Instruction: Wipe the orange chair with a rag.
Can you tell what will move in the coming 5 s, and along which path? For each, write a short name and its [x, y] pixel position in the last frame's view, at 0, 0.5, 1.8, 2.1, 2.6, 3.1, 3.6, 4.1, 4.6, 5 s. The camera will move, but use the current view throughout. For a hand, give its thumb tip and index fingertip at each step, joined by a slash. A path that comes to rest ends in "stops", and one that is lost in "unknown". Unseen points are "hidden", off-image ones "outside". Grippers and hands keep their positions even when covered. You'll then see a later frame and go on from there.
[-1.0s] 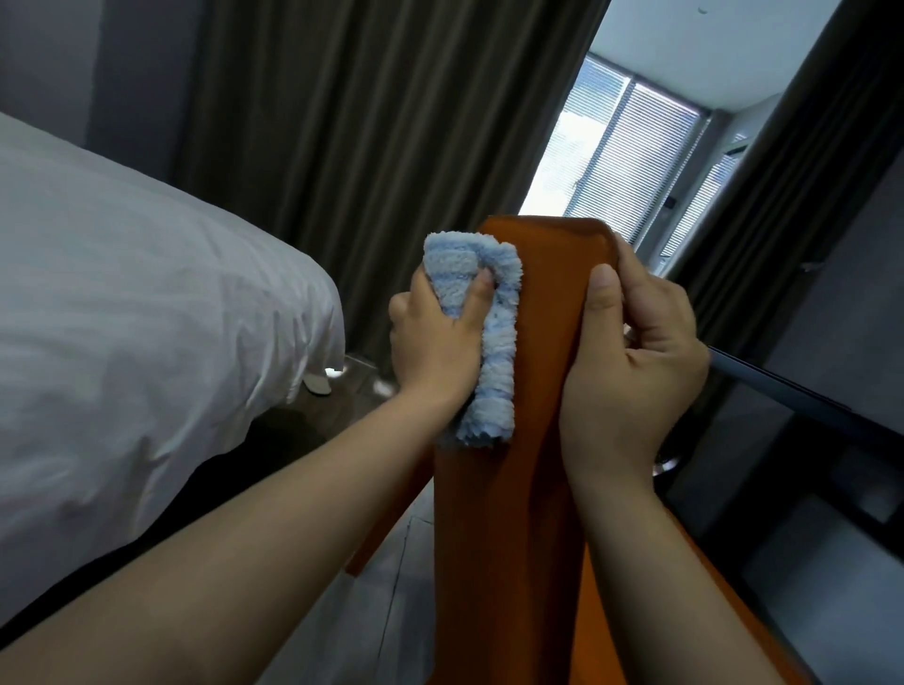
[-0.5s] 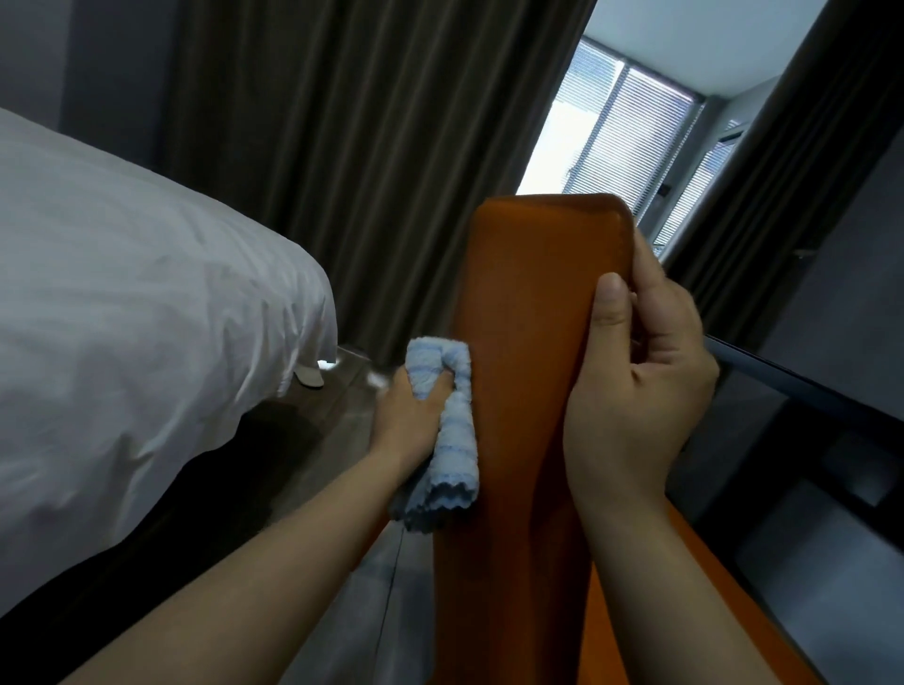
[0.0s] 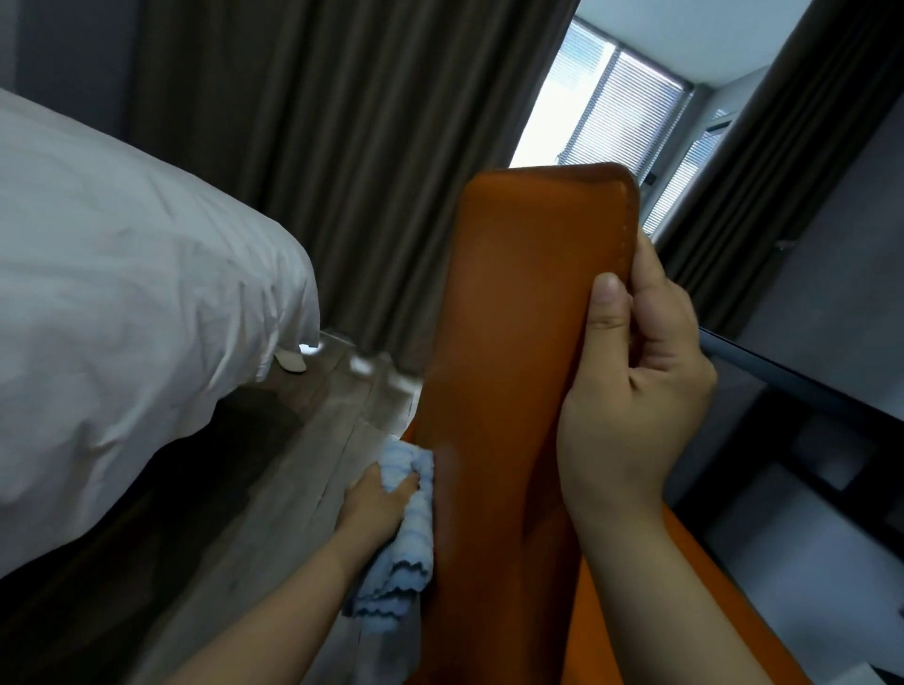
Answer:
light blue striped rag: [400, 534] [391, 430] [435, 343] [417, 443] [404, 497] [372, 517] [356, 609] outside outside outside
left hand: [423, 462]/[411, 485] [411, 365]/[377, 357] [448, 283]/[445, 280] [431, 380]/[438, 383] [419, 437]/[422, 430] [386, 458]/[383, 444] [373, 491]/[384, 455] [481, 684]/[505, 609] outside outside
right hand: [617, 282]/[641, 231] [612, 273]/[640, 212] [572, 215]/[573, 160] [572, 220]/[574, 162] [574, 219]/[580, 156] [574, 217]/[579, 158] [558, 463]/[595, 367] outside/[558, 655] outside outside

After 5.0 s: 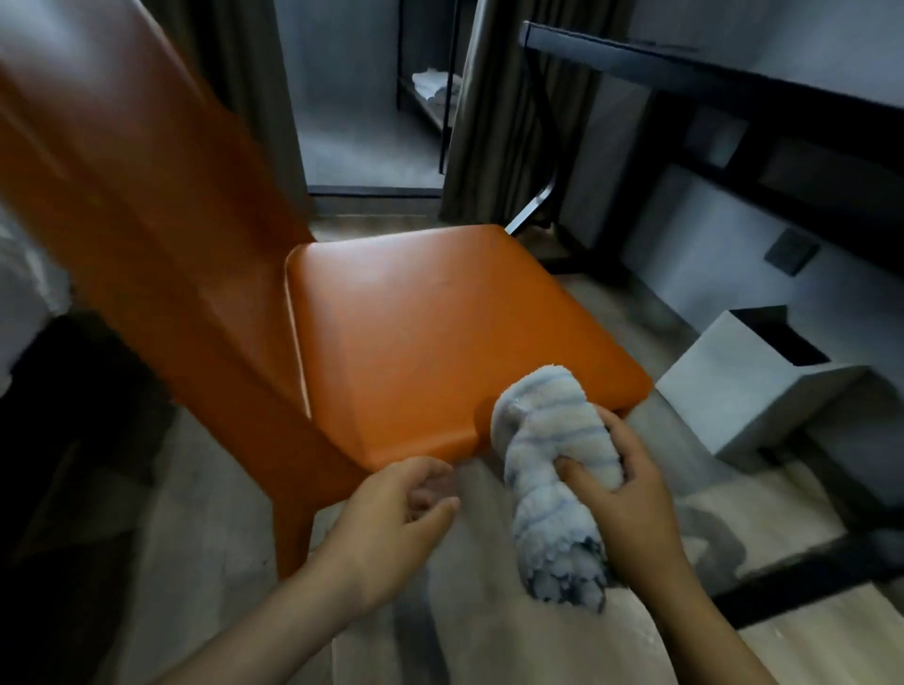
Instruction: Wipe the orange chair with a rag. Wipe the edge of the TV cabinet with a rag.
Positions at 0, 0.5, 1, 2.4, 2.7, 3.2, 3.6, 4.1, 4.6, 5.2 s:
light blue striped rag: [554, 483] outside hidden hidden hidden hidden hidden hidden hidden outside
left hand: [458, 494]/[460, 466] [666, 208]/[630, 206] unknown
right hand: [560, 455]/[574, 412] outside unknown

